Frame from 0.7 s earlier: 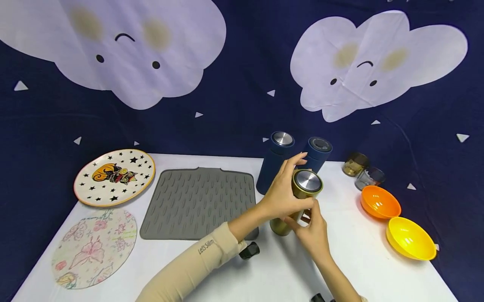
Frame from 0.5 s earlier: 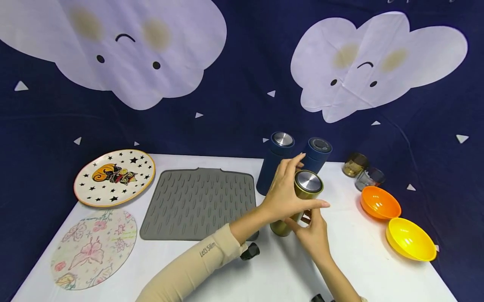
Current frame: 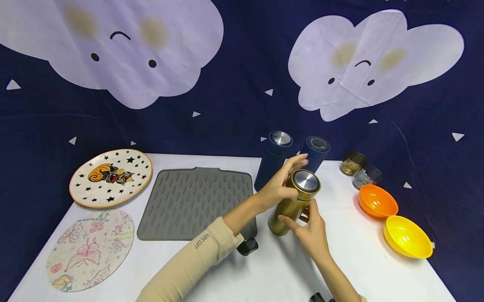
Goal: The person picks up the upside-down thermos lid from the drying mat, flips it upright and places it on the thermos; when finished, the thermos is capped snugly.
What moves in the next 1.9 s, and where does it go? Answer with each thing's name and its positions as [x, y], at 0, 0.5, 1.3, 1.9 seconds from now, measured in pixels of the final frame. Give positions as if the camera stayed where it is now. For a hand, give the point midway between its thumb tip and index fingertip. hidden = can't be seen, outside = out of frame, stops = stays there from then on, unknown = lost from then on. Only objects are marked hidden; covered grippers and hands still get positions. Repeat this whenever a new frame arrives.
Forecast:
left hand: [307, 174] [313, 174] [312, 186] [313, 191]

